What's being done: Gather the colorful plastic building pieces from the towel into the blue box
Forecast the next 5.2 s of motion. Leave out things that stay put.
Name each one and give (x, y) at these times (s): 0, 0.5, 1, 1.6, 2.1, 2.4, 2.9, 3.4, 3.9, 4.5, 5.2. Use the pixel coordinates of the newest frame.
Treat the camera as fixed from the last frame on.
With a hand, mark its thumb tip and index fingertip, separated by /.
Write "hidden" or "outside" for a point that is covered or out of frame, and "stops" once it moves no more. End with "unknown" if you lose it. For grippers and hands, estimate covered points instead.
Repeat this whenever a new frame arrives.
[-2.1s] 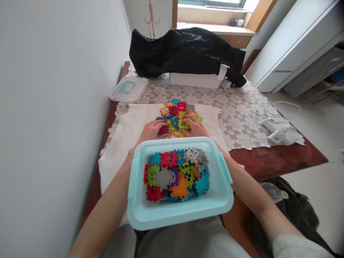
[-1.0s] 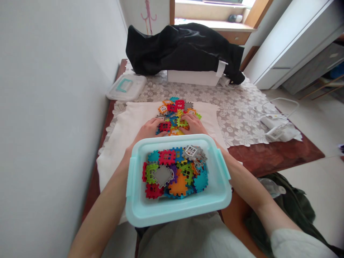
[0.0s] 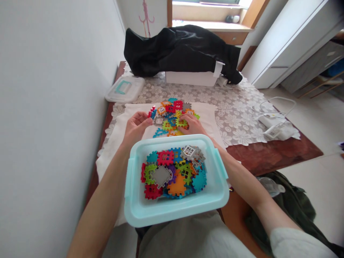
red and blue building pieces: (152, 113) (159, 158) stops
lime and orange building pieces: (182, 121) (182, 121) (183, 116) (192, 127) (200, 140) (201, 141) (196, 151) stops
orange and gray building pieces: hidden hidden hidden hidden hidden hidden (167, 133) (164, 133) (162, 130) stops
left hand: (153, 119)/(149, 118) (137, 118)/(150, 135) (164, 136)/(167, 124) (167, 137)/(169, 128) (169, 139)/(171, 130) (167, 131)/(169, 129) (165, 130)/(167, 127) (165, 137)/(170, 127) (167, 133)/(166, 126) (163, 139)/(166, 128) (164, 137)/(163, 126)
right hand: (179, 127)/(178, 123) (178, 127)/(177, 122) (181, 120)/(183, 117) (197, 134)/(191, 125) (215, 151)/(198, 137) (218, 149)/(199, 136) (211, 118)/(191, 120) (178, 137)/(171, 128) (176, 139)/(171, 132) (179, 138)/(172, 128) (177, 133)/(175, 124)

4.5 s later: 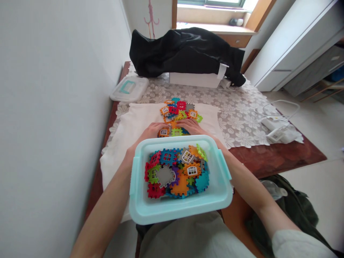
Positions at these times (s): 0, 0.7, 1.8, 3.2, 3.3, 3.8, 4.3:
green, teal and yellow building pieces: (180, 131) (184, 129) (187, 123) (187, 123) (188, 123) (192, 123) (189, 128)
right hand: (182, 138)/(175, 128) (179, 133)/(178, 124) (182, 129)/(182, 119) (183, 123)/(182, 116) (183, 124)/(183, 115) (189, 122)/(188, 115) (186, 132)/(184, 124)

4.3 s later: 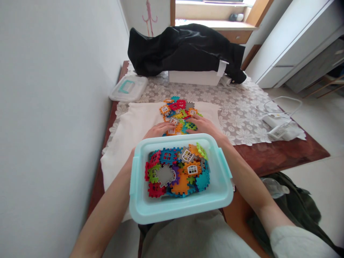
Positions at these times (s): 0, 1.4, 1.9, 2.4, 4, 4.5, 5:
left hand: (170, 138)/(176, 130) (169, 137)/(173, 129) (168, 131)/(166, 129) unknown
right hand: (186, 131)/(184, 123) (181, 127)/(178, 120) unknown

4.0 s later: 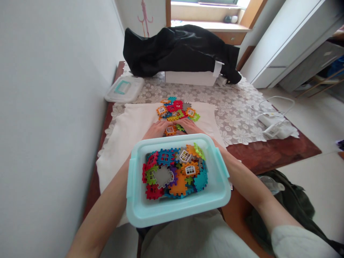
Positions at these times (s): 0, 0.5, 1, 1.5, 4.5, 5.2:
orange and gray building pieces: (170, 130) (169, 130) (168, 131) (168, 131) (168, 131) (147, 116)
green, teal and yellow building pieces: (181, 129) (181, 130) (182, 131) (183, 131) (183, 126) (192, 113)
left hand: (173, 136)/(173, 128) (173, 136)/(174, 129) (169, 138)/(171, 129) (167, 138)/(171, 128) (168, 138)/(168, 133) (145, 119)/(145, 117)
right hand: (176, 133)/(171, 124) (177, 135)/(172, 127) (183, 138)/(175, 130) (183, 139)/(175, 131) (177, 132)/(179, 127) (196, 116)/(196, 113)

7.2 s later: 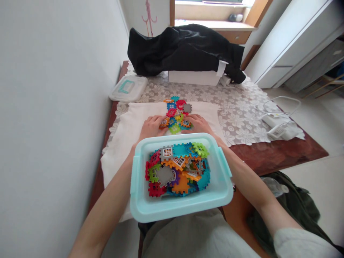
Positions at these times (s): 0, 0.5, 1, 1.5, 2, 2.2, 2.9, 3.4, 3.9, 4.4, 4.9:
orange pieces with white window: (164, 123) (165, 126) (166, 127) (166, 128) (165, 128) (164, 128) (159, 128) (160, 127) (163, 127) (164, 129) (167, 130)
orange window piece with blue and green pieces: (186, 123) (186, 122) (184, 124) (185, 122) (190, 123) (188, 125) (177, 126) (173, 127) (176, 128) (180, 129) (180, 129)
left hand: (166, 129)/(167, 119) (169, 131)/(168, 123) (170, 132)/(169, 124) (169, 133)/(168, 126) (168, 133)/(166, 127) (166, 134)/(165, 128) (162, 133)/(161, 126) (162, 132)/(161, 127) (167, 132)/(164, 128) (167, 133)/(164, 129) (165, 137)/(168, 131)
right hand: (182, 131)/(181, 121) (185, 123)/(183, 120) (182, 130)/(179, 122) (183, 126)/(182, 119) (188, 126)/(189, 122) (187, 129)/(187, 123) (174, 131)/(174, 125) (169, 131)/(169, 122) unknown

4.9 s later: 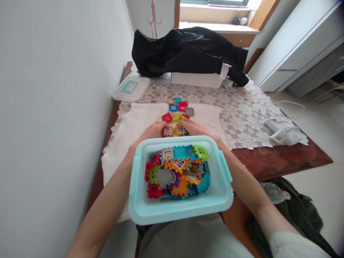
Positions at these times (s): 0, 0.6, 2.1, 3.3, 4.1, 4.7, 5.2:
orange pieces with white window: (168, 131) (167, 131) (154, 134) (153, 156) stops
orange window piece with blue and green pieces: (181, 130) (181, 131) (195, 124) (203, 150) stops
lime green building piece: hidden hidden hidden (184, 121) (191, 126) (182, 125) (180, 127)
red building piece: (167, 118) (167, 118) (167, 118) (167, 118) (167, 118) (167, 121) (165, 127)
left hand: (166, 138)/(169, 132) (168, 137)/(166, 132) (140, 142)/(152, 130) (162, 142)/(166, 132) (164, 136)/(166, 130) (168, 131)/(171, 120) (168, 133)/(169, 121)
right hand: (180, 139)/(176, 132) (180, 140)/(176, 132) (202, 132)/(199, 122) (180, 142)/(173, 129) (190, 129)/(186, 123) (180, 129)/(176, 122) (177, 134)/(177, 120)

